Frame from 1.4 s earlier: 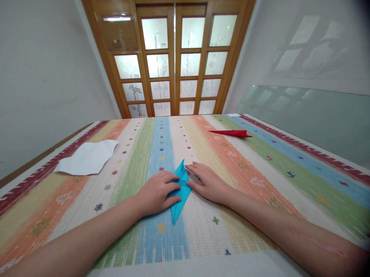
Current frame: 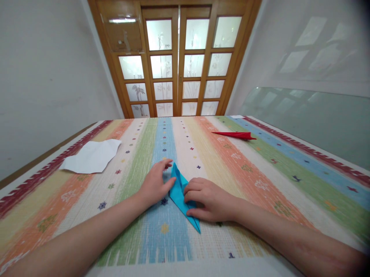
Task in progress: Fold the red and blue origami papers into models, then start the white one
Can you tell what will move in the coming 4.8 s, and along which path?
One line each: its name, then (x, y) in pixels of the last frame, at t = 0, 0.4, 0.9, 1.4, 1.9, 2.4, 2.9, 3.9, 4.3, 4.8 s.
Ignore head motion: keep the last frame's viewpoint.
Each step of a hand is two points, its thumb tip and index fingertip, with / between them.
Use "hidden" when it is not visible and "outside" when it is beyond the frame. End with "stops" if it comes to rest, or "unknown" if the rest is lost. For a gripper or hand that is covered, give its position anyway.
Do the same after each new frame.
left hand: (174, 178)/(174, 163) (174, 177)/(177, 168) (169, 167)/(171, 166) (166, 171)/(169, 167) (177, 186)/(180, 184) (171, 178)/(174, 173) (162, 168)/(162, 162) (177, 191)/(175, 186) (177, 192)/(175, 189) (176, 191)/(182, 190)
right hand: (189, 217)/(187, 207) (188, 221)/(184, 212) (189, 222)/(185, 211) (190, 221)/(185, 210) (190, 219)/(177, 202) (189, 217)/(181, 207) (190, 218)/(181, 206) (196, 181)/(190, 180) (195, 190)/(187, 186) (200, 199)/(186, 197)

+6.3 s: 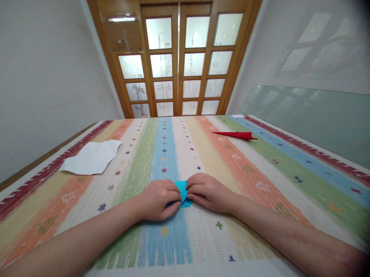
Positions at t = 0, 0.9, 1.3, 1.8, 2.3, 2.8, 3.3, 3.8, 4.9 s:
left hand: (179, 206)/(182, 205) (175, 206)/(187, 207) (175, 211)/(186, 210) (169, 208)/(171, 218) (170, 203)/(175, 212) (185, 208)/(185, 193) (180, 198)/(185, 191) (180, 199)/(183, 195) (181, 197)/(182, 193)
right hand: (189, 197)/(188, 198) (192, 195)/(191, 193) (197, 194)/(193, 190) (199, 194)/(186, 189) (198, 195)/(184, 189) (197, 193)/(186, 190) (191, 193)/(189, 187) (191, 194)/(184, 181) (191, 195)/(185, 194)

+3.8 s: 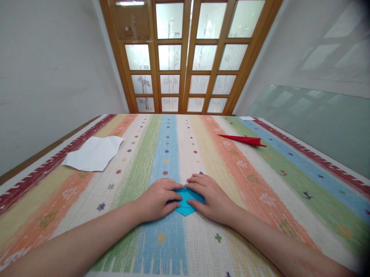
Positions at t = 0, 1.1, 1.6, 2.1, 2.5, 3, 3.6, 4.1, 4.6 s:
blue origami paper: (186, 201) (184, 201) (184, 201) (184, 200) (187, 201) (185, 202) (185, 201) (186, 200) (187, 192)
left hand: (180, 206)/(183, 202) (181, 205)/(182, 200) (177, 206)/(167, 200) (176, 206)/(165, 201) (180, 208)/(184, 188) (181, 208)/(184, 200) (180, 206)/(179, 201) (179, 203)/(179, 203) (176, 200)/(176, 200)
right hand: (191, 202)/(185, 188) (191, 204)/(185, 201) (192, 206)/(192, 205) (197, 207)/(202, 203) (198, 207)/(202, 202) (194, 204)/(190, 198) (190, 206)/(187, 201) (194, 195)/(189, 193) (197, 190)/(192, 184)

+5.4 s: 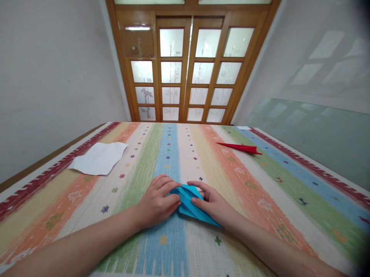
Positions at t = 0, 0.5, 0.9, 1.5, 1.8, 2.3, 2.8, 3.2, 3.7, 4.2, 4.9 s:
blue origami paper: (189, 203) (189, 200) (191, 198) (190, 198) (191, 197) (193, 199) (195, 196) (195, 196) (190, 204) (179, 211) (180, 207)
left hand: (178, 200)/(180, 200) (180, 200)/(180, 203) (182, 204)/(186, 200) (182, 208)/(187, 202) (183, 209)/(190, 201) (184, 212)/(192, 199) (186, 213)/(194, 201) (185, 212)/(194, 200) (179, 184)/(185, 201) (182, 208)/(183, 206) (181, 199)/(176, 203)
right hand: (190, 200)/(187, 185) (191, 198)/(187, 182) (194, 190)/(189, 181) (191, 197)/(188, 187) (191, 196)/(190, 189) (194, 192)/(196, 187) (194, 192)/(199, 186) (193, 192)/(199, 188) (200, 210)/(194, 214) (186, 219)/(182, 218) (186, 215)/(189, 221)

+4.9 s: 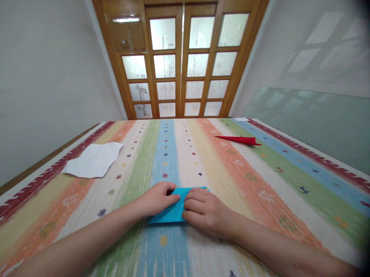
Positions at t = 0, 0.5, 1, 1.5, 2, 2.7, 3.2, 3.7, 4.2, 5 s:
blue origami paper: (179, 205) (178, 212) (179, 209) (182, 213) (183, 209) (183, 207) (182, 207) (177, 209) (175, 211) (180, 208)
left hand: (180, 197)/(175, 201) (179, 203)/(180, 202) (176, 200)/(178, 197) (181, 208)/(181, 211) (183, 221)/(180, 218) (180, 213)/(180, 214) (178, 225)/(181, 217) (176, 240)/(179, 219) (168, 247)/(160, 244) (174, 223)/(177, 207)
right hand: (186, 214)/(189, 219) (184, 229)/(186, 229) (187, 228)/(185, 223) (190, 222)/(186, 218) (188, 219)/(188, 218) (188, 207)/(187, 207) (188, 209)/(178, 205) stops

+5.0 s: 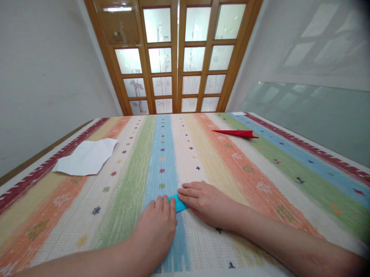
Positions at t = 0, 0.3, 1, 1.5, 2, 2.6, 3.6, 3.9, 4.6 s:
blue origami paper: (178, 202) (178, 202) (181, 196) (181, 196) (180, 196) (180, 194) (195, 172) (187, 186) (181, 198)
left hand: (172, 217)/(175, 201) (171, 212)/(172, 206) (176, 202)/(175, 198) (178, 201)/(176, 200) (178, 204)/(177, 202) (178, 202)/(175, 206) (173, 208)/(173, 210) (180, 193)/(177, 193) (183, 193)/(176, 198)
right hand: (187, 205)/(176, 199) (188, 206)/(176, 200) (191, 201)/(185, 200) (190, 201)/(181, 198) (188, 201)/(181, 198) (186, 205)/(181, 199) (196, 171)/(196, 173) (187, 182)/(186, 182) (180, 196)/(189, 196)

